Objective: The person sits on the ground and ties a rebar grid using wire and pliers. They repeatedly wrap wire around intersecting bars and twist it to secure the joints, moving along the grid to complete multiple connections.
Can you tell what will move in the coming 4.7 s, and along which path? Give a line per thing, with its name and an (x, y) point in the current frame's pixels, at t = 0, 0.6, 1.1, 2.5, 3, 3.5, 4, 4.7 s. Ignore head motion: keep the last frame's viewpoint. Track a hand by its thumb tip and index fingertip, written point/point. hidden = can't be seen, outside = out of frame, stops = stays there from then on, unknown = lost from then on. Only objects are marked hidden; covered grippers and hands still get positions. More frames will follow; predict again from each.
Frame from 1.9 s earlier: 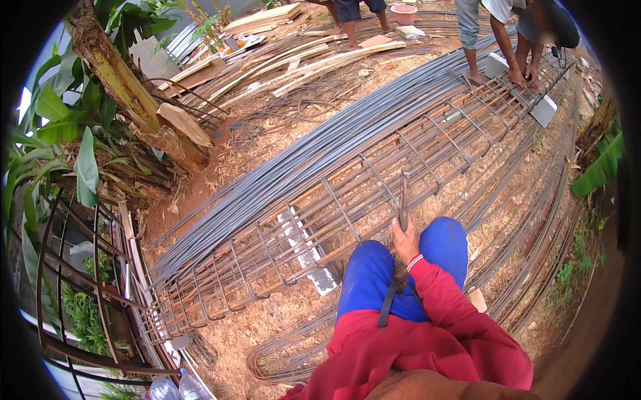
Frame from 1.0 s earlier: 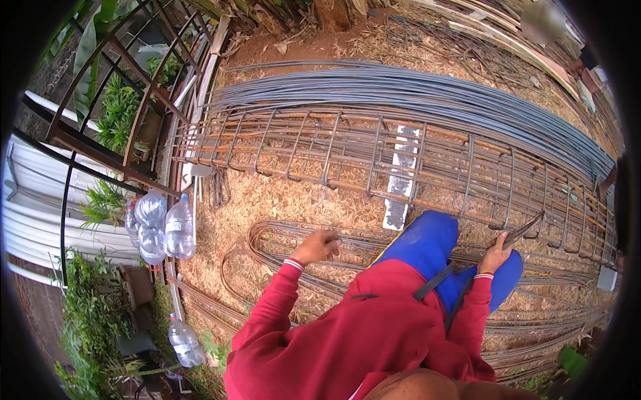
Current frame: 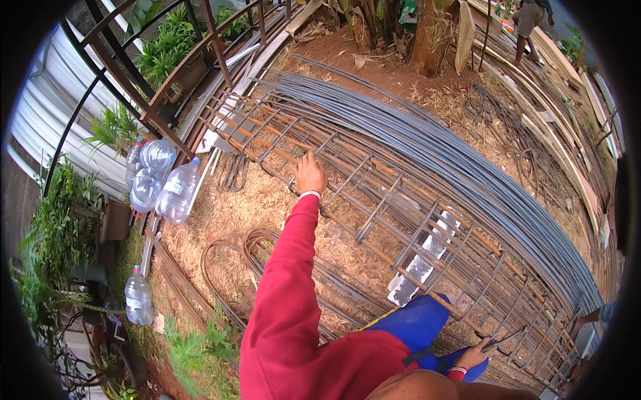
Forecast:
long-handled metal pliers: (502, 340) (507, 338) (509, 337) (498, 337) (495, 339) (495, 350) (500, 351) (509, 357)
left hand: (317, 163)/(310, 151) (321, 166)/(314, 151) (323, 164)/(315, 149) (380, 192)/(373, 184) (377, 193)/(374, 184) (450, 243)/(445, 236) (473, 267)/(479, 257) (507, 299)/(499, 284)
right hand: (490, 337)/(494, 340) (493, 336)/(496, 339) (494, 334)/(499, 338) (483, 335)/(483, 336) (481, 337)/(479, 339) (481, 347)/(478, 350) (486, 348)/(483, 351) (492, 358)/(490, 360)

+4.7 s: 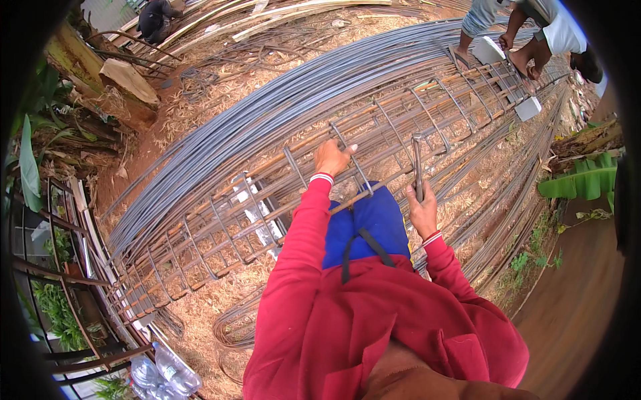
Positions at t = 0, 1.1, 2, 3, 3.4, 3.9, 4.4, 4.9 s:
long-handled metal pliers: (419, 167) (385, 142) (386, 137) stops
left hand: (356, 147)/(338, 148) (355, 150)/(336, 150) (332, 146)/(330, 152) (333, 151)/(330, 153) (333, 151)/(328, 151) (337, 158)/(332, 160) stops
right hand: (408, 187)/(412, 189) (406, 150)/(409, 150) (370, 180)/(364, 166) (347, 185)/(349, 186) (349, 182)/(351, 177) (360, 169)/(359, 164) (349, 149)/(350, 142) (345, 162)/(351, 152)

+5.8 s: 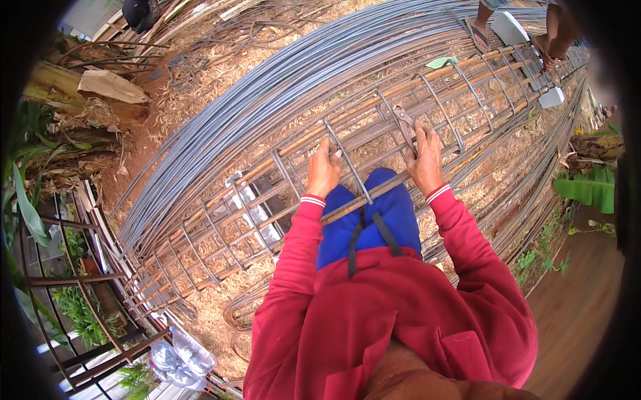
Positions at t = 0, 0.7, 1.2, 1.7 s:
left hand: (338, 153)/(332, 150) (341, 152)/(334, 149) (345, 150)/(339, 149) (349, 152)/(345, 148)
right hand: (411, 150)/(415, 123) (354, 162)/(359, 152) (366, 156)/(362, 154) (367, 152)/(369, 153)

